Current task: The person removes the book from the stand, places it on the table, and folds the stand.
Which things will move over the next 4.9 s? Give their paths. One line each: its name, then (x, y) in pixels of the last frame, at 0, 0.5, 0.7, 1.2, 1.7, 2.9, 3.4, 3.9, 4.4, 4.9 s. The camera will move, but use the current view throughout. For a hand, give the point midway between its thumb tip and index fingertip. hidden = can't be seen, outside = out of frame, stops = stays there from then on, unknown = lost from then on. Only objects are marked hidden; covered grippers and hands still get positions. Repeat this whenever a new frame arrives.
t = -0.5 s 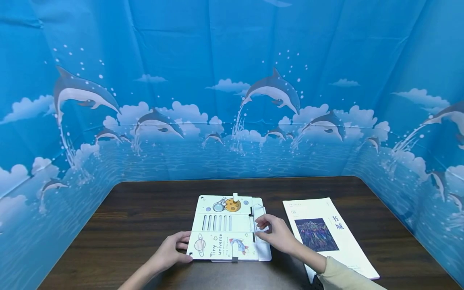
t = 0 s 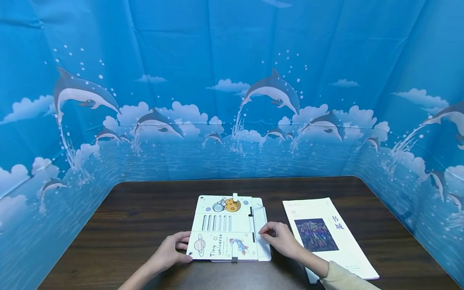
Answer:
right hand: (255, 235) (255, 236) (255, 236) (252, 237) (251, 237) (229, 250) (229, 251) (231, 229) (232, 198) (229, 198)

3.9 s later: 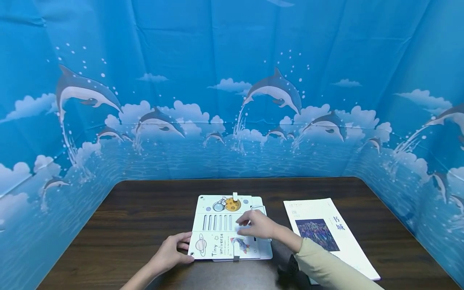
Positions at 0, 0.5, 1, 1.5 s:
right hand: (231, 229) (232, 198) stops

